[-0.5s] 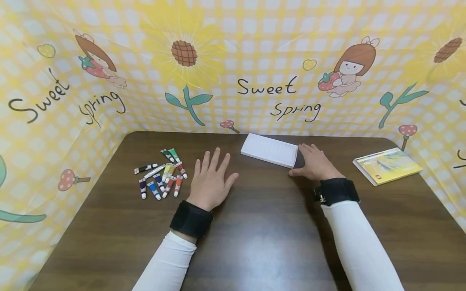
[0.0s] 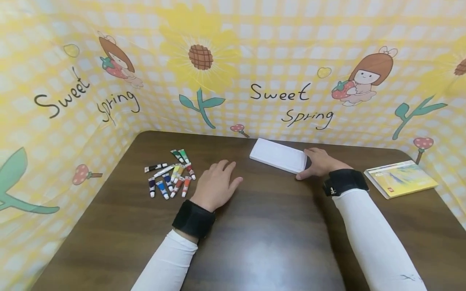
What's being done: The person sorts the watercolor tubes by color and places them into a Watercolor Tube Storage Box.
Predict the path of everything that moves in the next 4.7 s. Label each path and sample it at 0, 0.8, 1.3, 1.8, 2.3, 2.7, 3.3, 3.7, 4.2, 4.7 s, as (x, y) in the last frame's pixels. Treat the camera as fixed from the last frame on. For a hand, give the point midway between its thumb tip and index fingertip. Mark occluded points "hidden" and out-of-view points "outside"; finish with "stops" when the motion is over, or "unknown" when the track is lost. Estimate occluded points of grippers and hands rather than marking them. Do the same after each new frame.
white plastic tube tray: (279, 155) (279, 155) (281, 156) (280, 156) (280, 157) (280, 159) (278, 162) (277, 166) (275, 169) (274, 171)
light green paint tube: (184, 156) (184, 156) (185, 158) (186, 158) (190, 155) (192, 154) (195, 154) (198, 155) (203, 157) (207, 157)
left hand: (230, 171) (168, 162) (176, 154) (180, 156) (182, 156) (186, 155) (188, 155) (192, 157) (197, 158) (200, 158)
right hand: (293, 162) (294, 161) (294, 163) (294, 164) (293, 164) (293, 166) (292, 169) (291, 172) (290, 175) (288, 177)

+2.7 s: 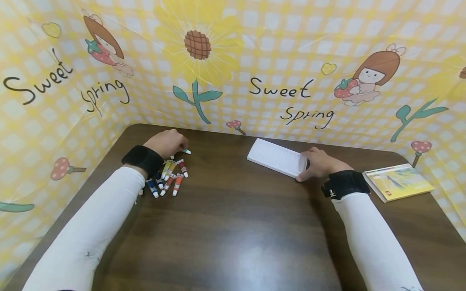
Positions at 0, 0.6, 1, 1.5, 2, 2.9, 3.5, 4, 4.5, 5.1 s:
white plastic tube tray: (277, 158) (276, 162) (274, 166) (273, 169) (271, 171) (265, 180) (262, 182) stops
light green paint tube: (185, 150) (189, 150) (192, 152) (197, 154) (201, 154) (204, 156) (212, 160) (222, 164) (234, 169) hidden
left hand: (179, 151) (181, 152) (185, 153) (190, 155) (194, 155) (197, 157) (205, 161) (215, 165) (227, 168) (232, 171)
right hand: (291, 166) (290, 169) (289, 173) (287, 175) (286, 177) (279, 183) (277, 185) stops

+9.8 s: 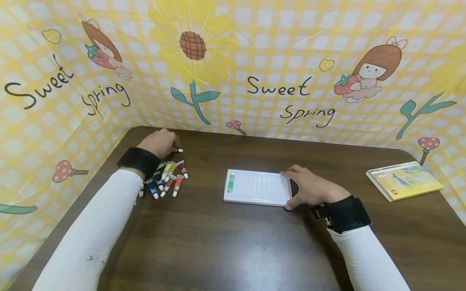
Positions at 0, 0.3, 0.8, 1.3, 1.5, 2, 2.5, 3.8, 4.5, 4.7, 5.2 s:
dark green paint tube: (176, 150) (177, 149) (178, 148) (178, 148) (178, 147) (178, 146) (178, 147) (232, 172) hidden hidden hidden
left hand: (171, 149) (171, 149) (171, 148) (171, 148) (171, 148) (172, 147) (172, 147) (224, 173) (233, 178) (232, 178) (232, 183)

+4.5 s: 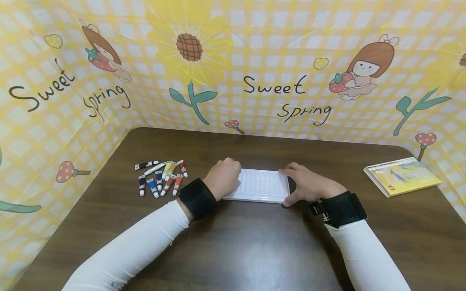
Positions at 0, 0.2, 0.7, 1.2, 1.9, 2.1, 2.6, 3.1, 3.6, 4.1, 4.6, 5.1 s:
crimson paint tube: (183, 169) (183, 169) (183, 169) (183, 169) (183, 169) (183, 169) (183, 169) (183, 169) (183, 170) (182, 171) (187, 170) (195, 167)
left hand: (231, 176) (230, 177) (230, 181) (230, 182) (230, 183) (230, 182) (230, 181) (221, 175) (191, 160) (176, 169) (182, 170) (187, 168)

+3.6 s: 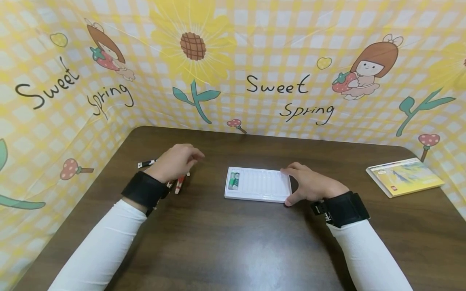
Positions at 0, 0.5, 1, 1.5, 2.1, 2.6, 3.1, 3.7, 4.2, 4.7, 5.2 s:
crimson paint tube: (185, 168) (185, 170) (189, 168) (198, 166) (199, 165) (199, 168) (202, 166) (210, 166) (230, 170) (242, 174) (242, 176)
left hand: (193, 159) (179, 168) (185, 169) (190, 167) (191, 167) (193, 168) (196, 168) (203, 167) (223, 171) (235, 173) (236, 177)

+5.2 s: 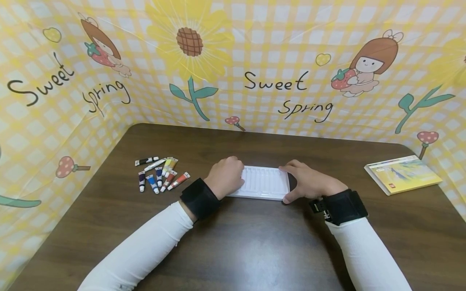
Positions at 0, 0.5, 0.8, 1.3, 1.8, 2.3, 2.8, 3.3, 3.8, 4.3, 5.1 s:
orange-red paint tube: (178, 181) (178, 181) (178, 181) (178, 181) (178, 181) (178, 181) (180, 180) (181, 179) (186, 178) stops
left hand: (234, 175) (232, 180) (232, 177) (234, 178) (233, 181) (233, 180) (201, 173) (170, 183) (176, 179) (175, 178) (180, 177)

